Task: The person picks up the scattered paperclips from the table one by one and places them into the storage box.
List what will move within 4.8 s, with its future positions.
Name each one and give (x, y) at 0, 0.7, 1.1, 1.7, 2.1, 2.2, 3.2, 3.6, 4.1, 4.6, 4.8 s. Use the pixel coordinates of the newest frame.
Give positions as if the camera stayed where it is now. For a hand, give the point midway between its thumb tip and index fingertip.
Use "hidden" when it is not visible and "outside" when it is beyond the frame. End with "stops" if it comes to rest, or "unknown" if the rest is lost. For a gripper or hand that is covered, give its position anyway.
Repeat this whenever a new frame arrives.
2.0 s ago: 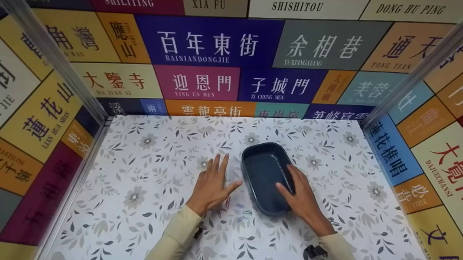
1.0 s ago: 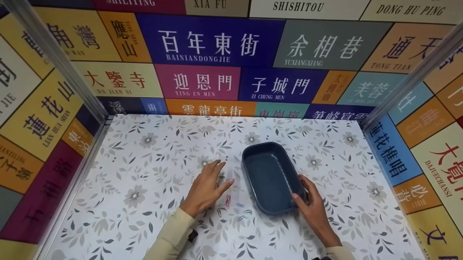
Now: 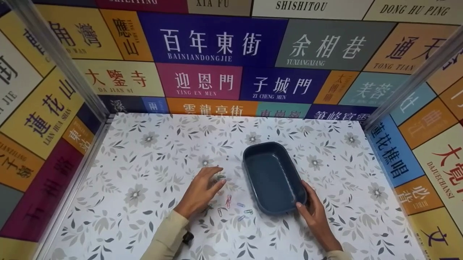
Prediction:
left hand: (229, 171) (218, 179) (208, 179) (203, 182) stops

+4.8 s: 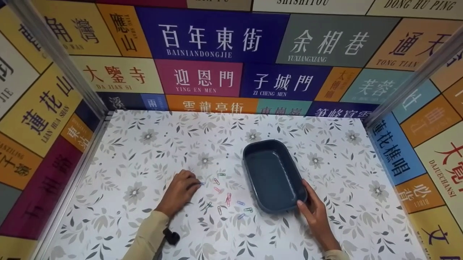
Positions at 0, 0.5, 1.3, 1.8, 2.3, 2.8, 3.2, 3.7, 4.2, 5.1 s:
blue paperclip: (202, 183) (202, 183) (203, 183) (207, 182) (212, 179) (220, 178) (224, 176) (236, 175) (249, 175) (273, 183)
left hand: (205, 181) (205, 180) (206, 182) (209, 180) (213, 179) (222, 177) (226, 174) (238, 173) (250, 173) (273, 179)

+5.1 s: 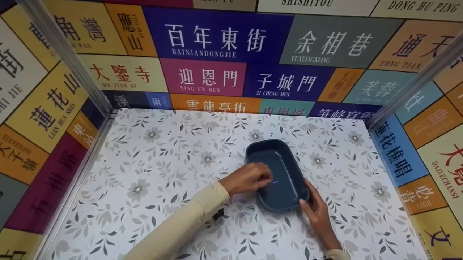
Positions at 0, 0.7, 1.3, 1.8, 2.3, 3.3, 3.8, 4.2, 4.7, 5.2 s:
blue paperclip: (275, 182) (280, 185) (290, 188) hidden hidden hidden hidden hidden (289, 199) (289, 199)
left hand: (275, 178) (280, 180) (289, 184) (289, 186) (293, 191) (292, 180) (286, 182) (282, 184) (278, 183) (271, 181)

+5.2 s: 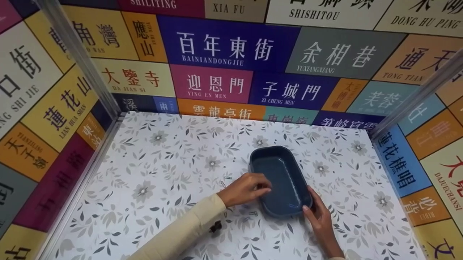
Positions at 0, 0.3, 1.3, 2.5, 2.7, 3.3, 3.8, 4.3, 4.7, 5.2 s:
left hand: (275, 187) (271, 187) (254, 187) (233, 177) (230, 176) stops

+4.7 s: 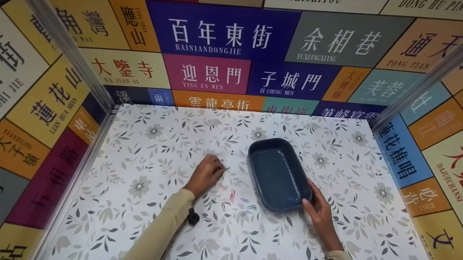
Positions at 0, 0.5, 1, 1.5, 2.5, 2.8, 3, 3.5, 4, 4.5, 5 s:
green paperclip: (226, 169) (226, 169) (229, 167) (237, 168) (261, 175) (268, 175) (270, 176) (275, 176) (282, 178) (286, 178) (288, 181)
left hand: (229, 167) (228, 167) (230, 165) (239, 166) (261, 172) (268, 173) (270, 172) (275, 173) (282, 175) (287, 173) (289, 177)

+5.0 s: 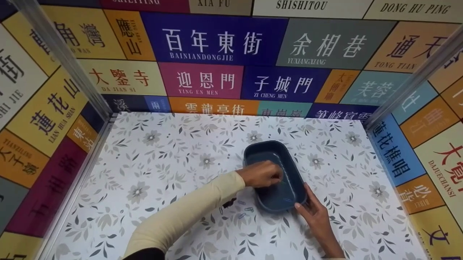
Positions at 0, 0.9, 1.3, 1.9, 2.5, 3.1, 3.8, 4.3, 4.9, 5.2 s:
green paperclip: (283, 182) hidden hidden hidden hidden hidden (289, 196) stops
left hand: (284, 178) (288, 183) (286, 186) (288, 189) (293, 182) (286, 182) (274, 183) (261, 181) (247, 184) (242, 185)

